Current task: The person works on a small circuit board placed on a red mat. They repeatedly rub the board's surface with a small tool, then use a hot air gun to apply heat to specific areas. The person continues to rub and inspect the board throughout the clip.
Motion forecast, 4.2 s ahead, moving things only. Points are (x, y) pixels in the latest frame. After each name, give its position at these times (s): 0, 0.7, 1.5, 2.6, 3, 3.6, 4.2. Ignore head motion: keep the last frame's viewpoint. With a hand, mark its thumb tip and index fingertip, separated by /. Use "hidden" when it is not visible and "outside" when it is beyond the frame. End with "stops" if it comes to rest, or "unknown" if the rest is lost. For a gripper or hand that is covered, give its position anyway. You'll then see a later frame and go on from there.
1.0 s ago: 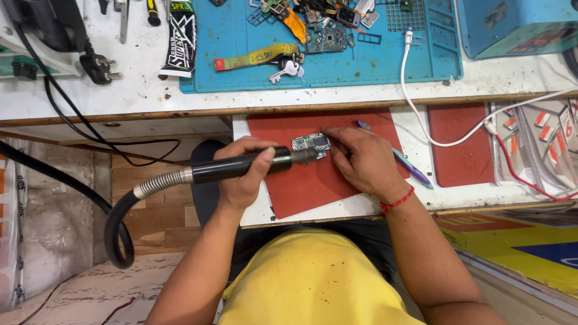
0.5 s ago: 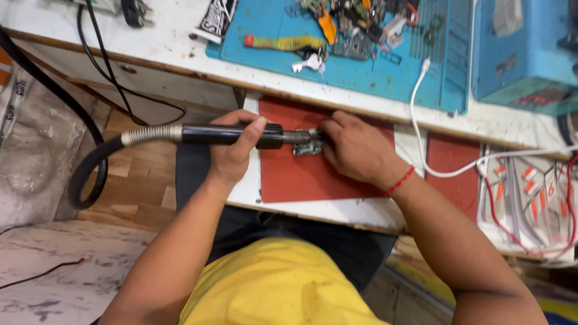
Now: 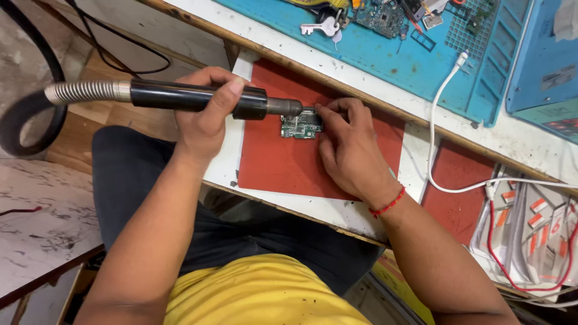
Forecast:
black hot air gun with hose: (194, 97) (201, 100) (203, 121) (206, 111) (210, 112) (209, 119) (202, 123)
small green circuit board: (301, 125) (316, 123) (308, 132) (304, 122) (303, 119) (302, 123) (305, 126)
left hand: (234, 90)/(244, 94) (249, 93)/(252, 95) (249, 104)/(253, 105) (256, 100)/(255, 96) (260, 104)/(260, 102) (254, 101)/(251, 99) (246, 108)/(248, 104)
right hand: (325, 135)/(316, 109) (333, 134)/(333, 112) (333, 136)/(327, 112) (326, 132)/(322, 105) stops

